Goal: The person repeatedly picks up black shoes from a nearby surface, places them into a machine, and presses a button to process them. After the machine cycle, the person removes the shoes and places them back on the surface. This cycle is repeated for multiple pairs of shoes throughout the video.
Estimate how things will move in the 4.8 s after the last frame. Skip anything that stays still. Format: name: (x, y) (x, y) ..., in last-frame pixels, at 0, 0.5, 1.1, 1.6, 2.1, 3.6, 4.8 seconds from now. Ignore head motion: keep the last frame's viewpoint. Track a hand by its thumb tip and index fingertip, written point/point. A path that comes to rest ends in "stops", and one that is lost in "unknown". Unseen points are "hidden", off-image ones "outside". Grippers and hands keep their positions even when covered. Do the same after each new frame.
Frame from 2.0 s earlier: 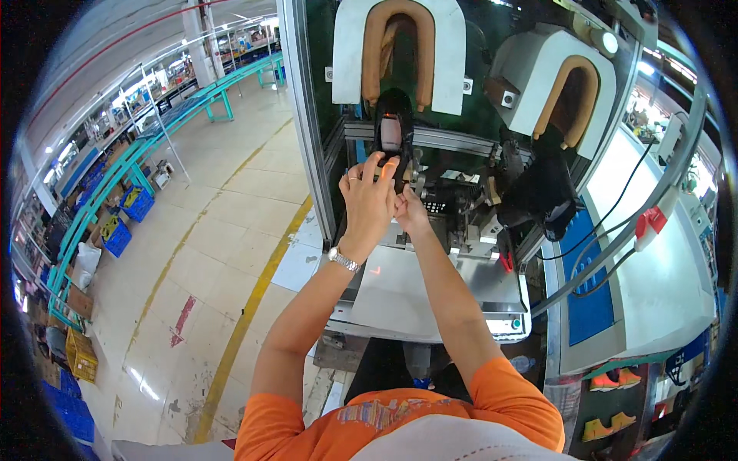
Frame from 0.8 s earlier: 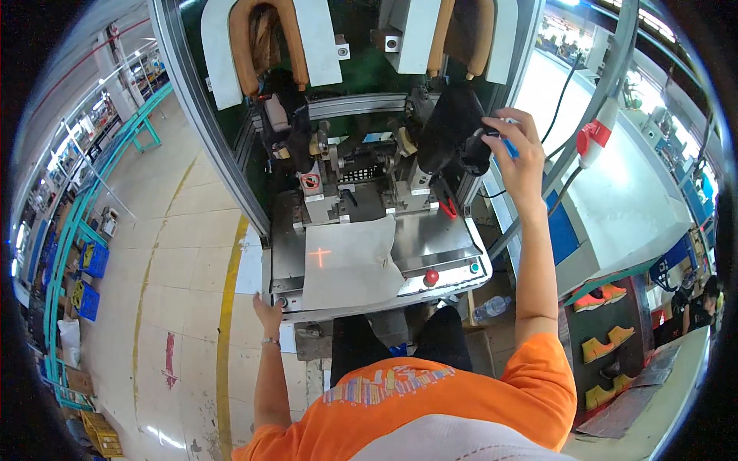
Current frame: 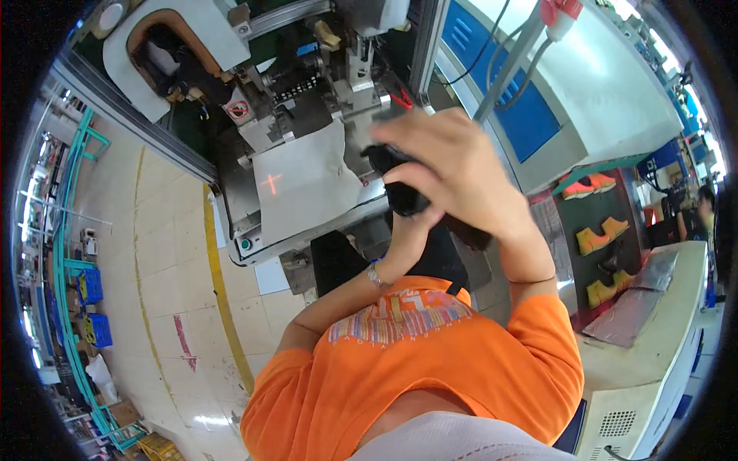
black ankle boot upper: (413, 190) (451, 198) (617, 231) (611, 197) stops
left hand: (437, 203)/(426, 178) (429, 174)/(455, 177) (397, 199)/(402, 200) (347, 216)/(361, 206) (320, 440)/(356, 419) (386, 265)/(384, 264) (370, 207)/(366, 209)
right hand: (411, 164)/(404, 133) (491, 226)/(493, 206) (630, 223)/(629, 227) (502, 223)/(502, 218) (441, 190)/(439, 186) (454, 144)/(454, 148) (455, 148)/(454, 150)

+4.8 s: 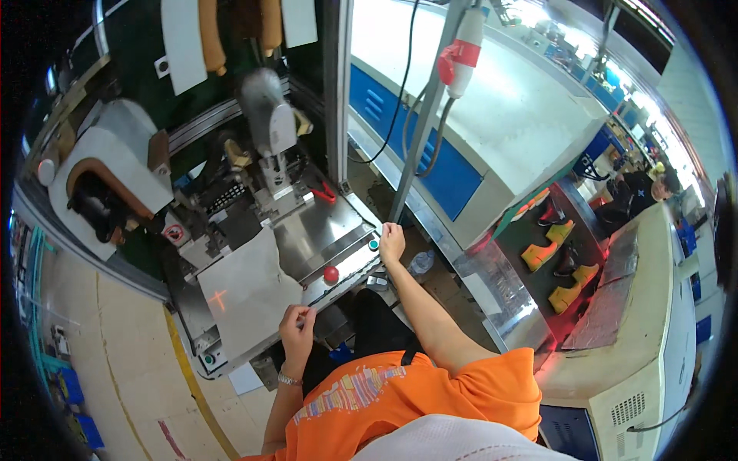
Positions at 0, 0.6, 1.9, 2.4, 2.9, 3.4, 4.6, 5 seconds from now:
black ankle boot upper: (566, 262) (566, 262) (518, 288) (353, 258) (336, 275) (281, 146) (270, 114) (262, 131)
left hand: (313, 311)/(310, 313) (332, 318)/(332, 323) (484, 296)/(503, 304) (383, 288)/(367, 256) (274, 214)/(298, 211) (216, 107)/(231, 94) (310, 173)/(309, 136) (310, 198)/(313, 152)
right hand: (386, 226)/(386, 227) (475, 290)/(475, 289) (565, 324)/(530, 319) (404, 229)/(384, 225) (361, 172)/(347, 172) (312, 66)/(305, 73) (308, 171)/(289, 167) (301, 161)/(286, 157)

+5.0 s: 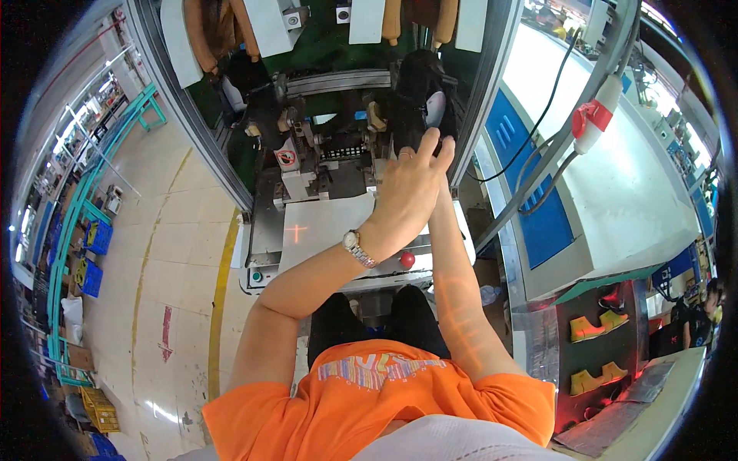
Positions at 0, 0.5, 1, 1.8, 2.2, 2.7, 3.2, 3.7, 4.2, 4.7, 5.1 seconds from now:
black ankle boot upper: (250, 92) (250, 92) (250, 92) (250, 92) (250, 92) (250, 92) (222, 128) (343, 216) (468, 281) (600, 305) (590, 294)
black ankle boot upper: (420, 101) (425, 98) (424, 100) (416, 81) stops
left hand: (427, 178)/(446, 141) (419, 186)/(441, 149) (424, 189)/(440, 150) (324, 210)/(316, 189) (289, 195)/(281, 178) (277, 222)/(265, 205) (223, 219)/(216, 207) (307, 225)/(311, 205) (464, 281)/(469, 268) (397, 274)/(404, 260) (404, 296)/(407, 261)
right hand: (425, 147)/(413, 138) (424, 145)/(412, 139) (423, 148)/(410, 143) (458, 255)/(478, 249) (470, 246)/(487, 243) (256, 92)/(258, 77) (223, 73)/(211, 67) (392, 174)/(392, 162) (458, 340)/(482, 307) (597, 314)/(605, 314) (536, 307)/(544, 301)

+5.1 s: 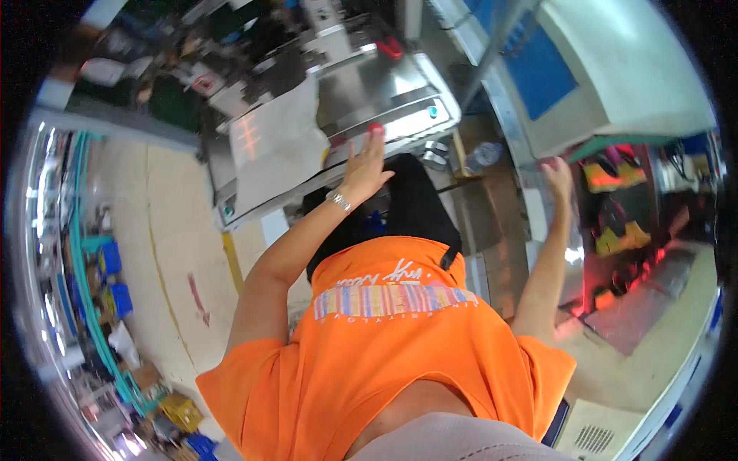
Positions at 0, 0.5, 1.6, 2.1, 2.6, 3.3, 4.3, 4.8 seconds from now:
black ankle boot upper: (611, 216) (611, 216) (613, 208) (659, 181) (373, 134) (212, 179) (167, 29) (135, 49)
left hand: (387, 172)/(378, 132) (375, 192)/(382, 177) (412, 213)/(421, 209) (486, 177)/(502, 175) (323, 82)/(356, 79) (183, 171)/(191, 160) (123, 42)/(124, 32) (126, 89)/(115, 84)
right hand: (547, 167)/(556, 159) (579, 223)/(586, 220) (606, 220)/(606, 222) (690, 195)/(687, 182) (516, 295)/(501, 281) (220, 108)/(225, 106) outside (209, 62)/(211, 62)

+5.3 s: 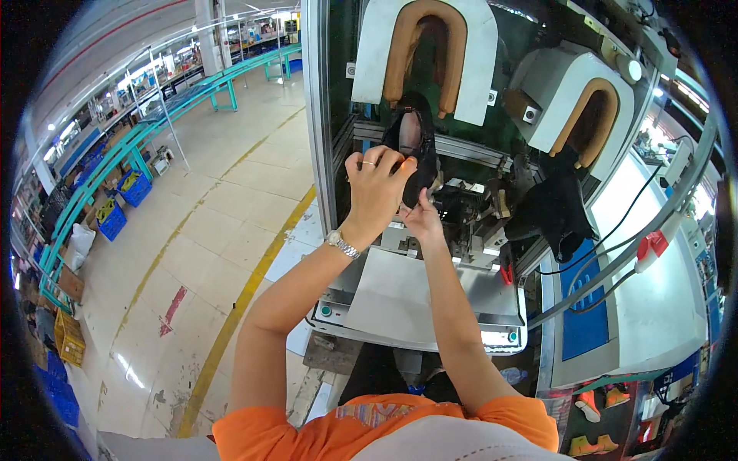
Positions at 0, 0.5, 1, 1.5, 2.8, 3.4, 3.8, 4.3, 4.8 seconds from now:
black ankle boot upper: (553, 213) (553, 213) (553, 213) (553, 213) (573, 216) (552, 200) (543, 198) (538, 193) (532, 192)
left hand: (407, 171)/(409, 162) (403, 176)/(411, 165) (405, 182)/(412, 173) (402, 195)/(407, 179) (547, 290)/(562, 276) (559, 260)/(571, 252) (550, 264)/(562, 255) (546, 260)/(556, 253) (544, 262)/(551, 251)
right hand: (422, 189)/(413, 187) (415, 185)/(408, 187) (414, 191)/(410, 194) (414, 200)/(409, 200) (608, 217)/(609, 203) (536, 251)/(527, 252) (516, 235)/(508, 231) (503, 227)/(496, 225) (505, 222)/(499, 220)

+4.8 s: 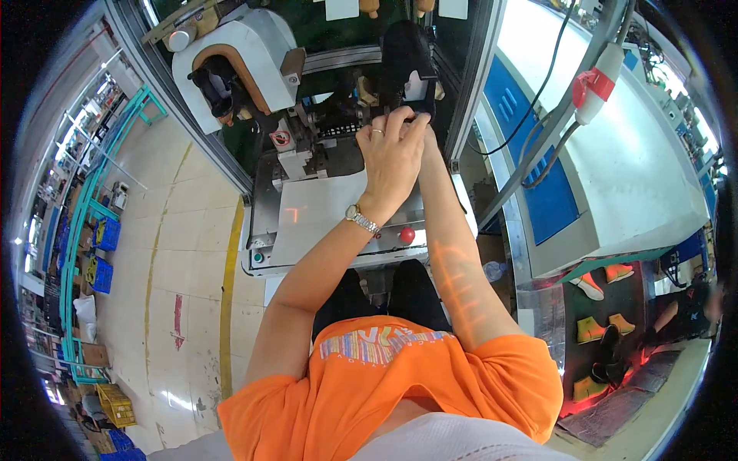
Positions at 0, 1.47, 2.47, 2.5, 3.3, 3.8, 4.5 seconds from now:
black ankle boot upper: (409, 69) (406, 74) (400, 45) (400, 46) (398, 60) stops
left hand: (422, 135)/(425, 120) (405, 140)/(413, 116) (403, 100)/(406, 78) (403, 101)/(405, 78) (385, 280)/(388, 274) (347, 298)/(349, 288) (248, 260)/(257, 259)
right hand: (406, 112)/(397, 112) (459, 230)/(481, 231) (473, 229)/(483, 229) (473, 229)/(483, 229) (466, 229)/(477, 227) (483, 241)/(489, 238) (620, 323)/(614, 320)

